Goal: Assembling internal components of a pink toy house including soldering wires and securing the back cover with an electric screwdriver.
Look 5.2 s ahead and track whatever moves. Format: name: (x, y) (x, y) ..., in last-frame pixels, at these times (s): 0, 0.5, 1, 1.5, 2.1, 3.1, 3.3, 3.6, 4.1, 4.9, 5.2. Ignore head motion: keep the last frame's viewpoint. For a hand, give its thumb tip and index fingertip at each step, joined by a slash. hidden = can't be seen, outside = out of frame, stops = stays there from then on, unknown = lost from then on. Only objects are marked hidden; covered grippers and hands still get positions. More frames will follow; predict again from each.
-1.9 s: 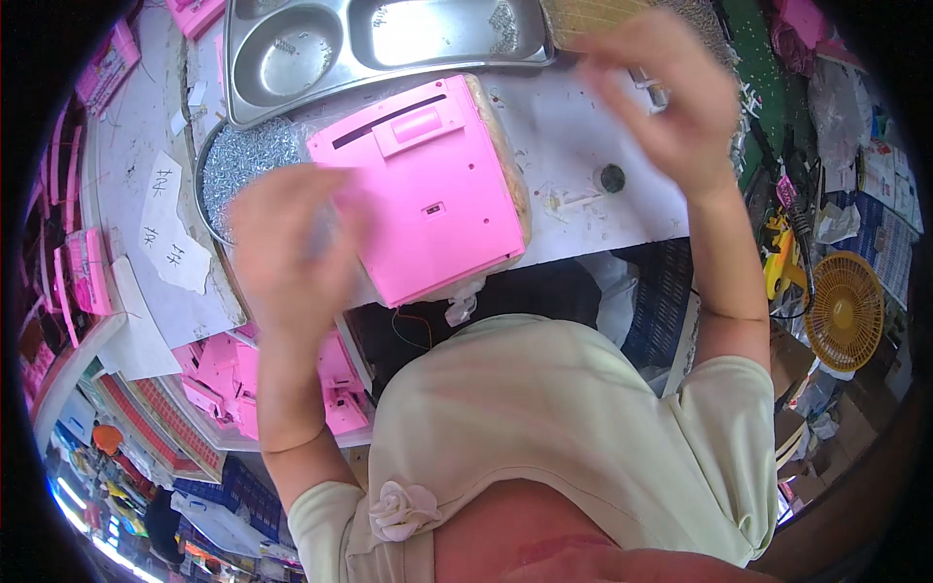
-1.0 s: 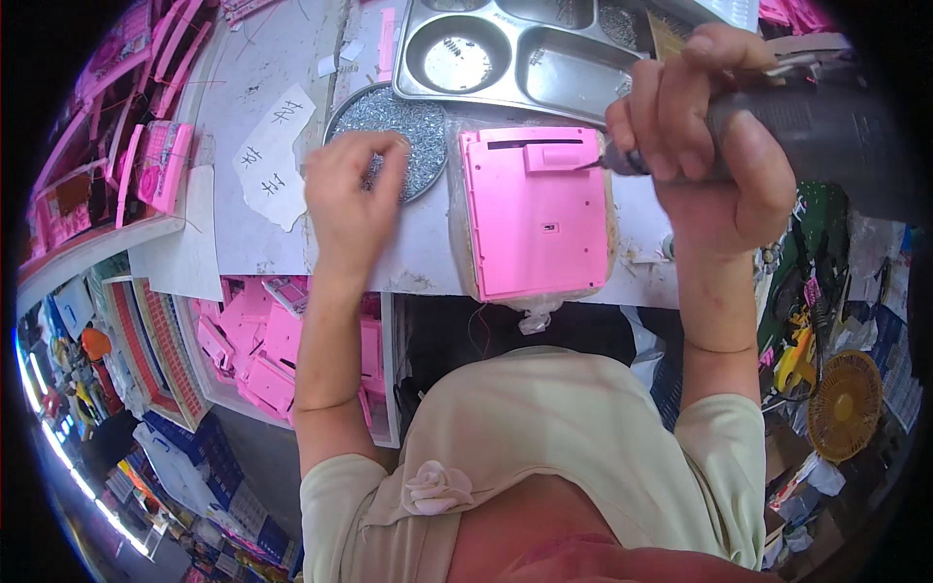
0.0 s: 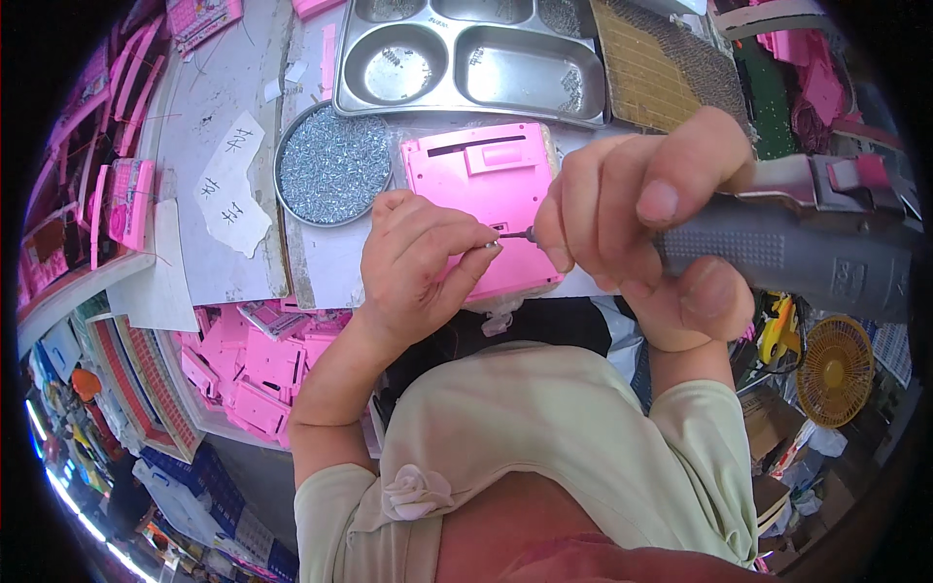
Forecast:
gray electric screwdriver: (758, 242) (792, 282) (798, 267) (802, 287) (743, 327) (695, 310) (705, 233) (726, 189) (676, 59) (512, 162) (476, 133)
small silver screws: (491, 243) (503, 240) (515, 237) (527, 234) (479, 234) hidden hidden hidden hidden hidden hidden
left hand: (491, 247)/(487, 240) (493, 261)/(490, 250) (521, 248)/(519, 237) (521, 244)/(521, 232) (481, 236)/(474, 238) (498, 242)/(493, 239) (498, 243)/(496, 237) (499, 244)/(494, 242) (498, 246)/(497, 242) (451, 235)/(438, 227) (433, 224)/(421, 215)
right hand: (714, 298)/(660, 177) (743, 349)/(696, 218) (716, 322)/(655, 189) (751, 339)/(718, 217) (673, 347)/(657, 276) (581, 307)/(604, 281) (577, 238)/(603, 219) (598, 186)/(613, 174) (547, 101)/(548, 68) (481, 262)/(454, 179) (450, 192)/(423, 134)

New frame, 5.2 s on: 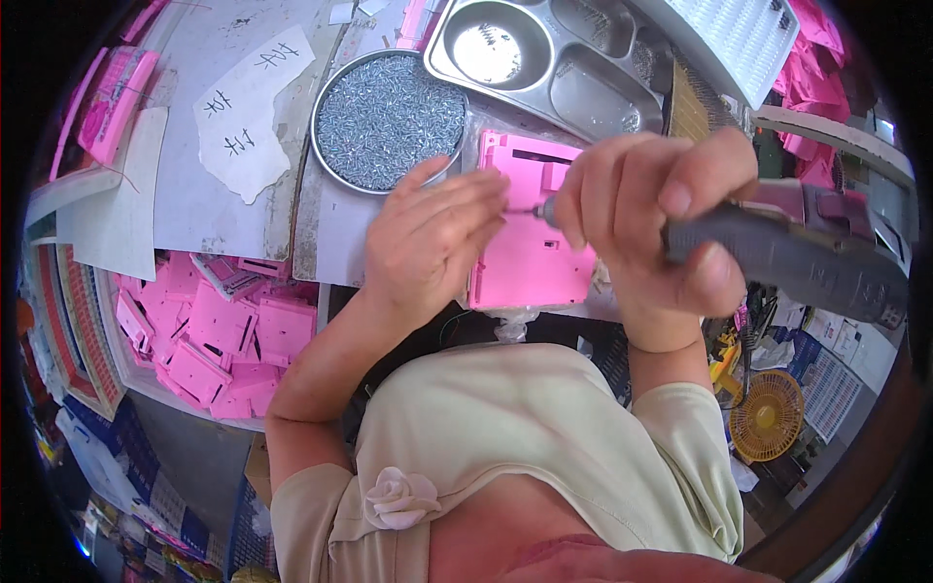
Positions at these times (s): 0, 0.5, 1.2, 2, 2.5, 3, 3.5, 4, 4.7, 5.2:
gray electric screwdriver: (758, 251) (709, 128) (747, 180) (765, 235) (714, 134) (733, 162) (766, 286) (734, 339) (654, 375) (689, 398)
left hand: (491, 223)/(491, 211) (512, 253)/(491, 263) (474, 187)/(463, 183) (493, 210)/(471, 213) (504, 251)/(502, 245) (501, 247)/(500, 242) (495, 235)/(494, 227) (483, 249)/(477, 224) (391, 117)/(378, 111) (477, 278)/(480, 268)
right hand: (718, 273)/(679, 195) (582, 117)/(581, 105) (717, 193)/(659, 98) (732, 289)/(710, 195) (595, 115)/(581, 89) (569, 151)/(594, 135) (693, 305)/(668, 208) (658, 358)/(644, 284) (498, 337)/(521, 313) (629, 439)/(602, 353)

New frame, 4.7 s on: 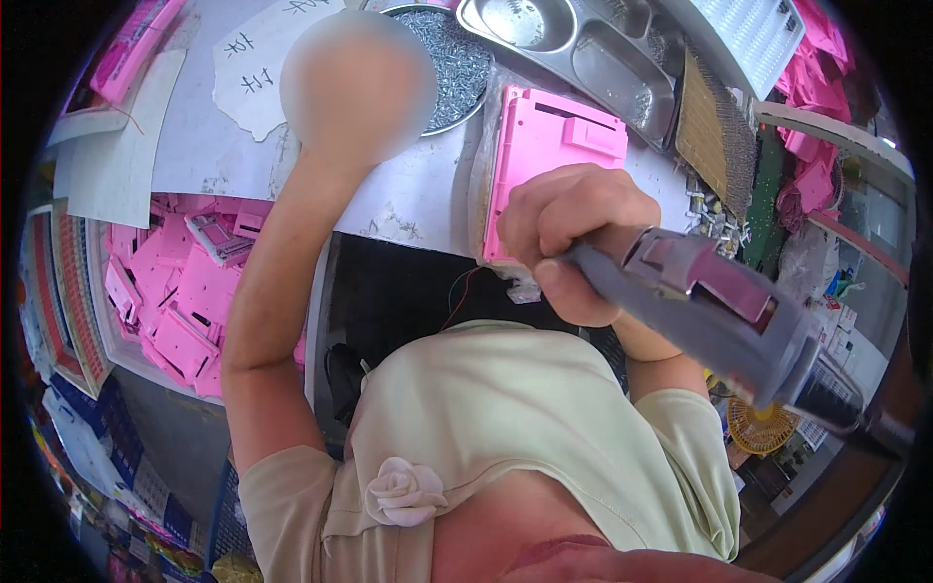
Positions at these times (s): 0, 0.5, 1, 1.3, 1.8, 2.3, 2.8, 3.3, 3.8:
gray electric screwdriver: (692, 306) (747, 299) (695, 340) (645, 368) (792, 320) (760, 299) (800, 301) (802, 242) (822, 223)
left hand: (415, 69)/(402, 62) (493, 231)/(498, 218) (476, 235)/(513, 203) (479, 236)/(508, 204) (560, 223)/(591, 202) (560, 224)/(588, 202) (533, 132)/(534, 89) (159, 293)/(137, 301) unknown
right hand: (530, 265)/(554, 241) (690, 352)/(654, 260) (570, 344)/(574, 301) (522, 324)/(531, 304) (768, 314)/(762, 261) (719, 290)/(708, 239) (772, 296)/(779, 237) (782, 232)/(776, 185) (805, 215)/(792, 160)

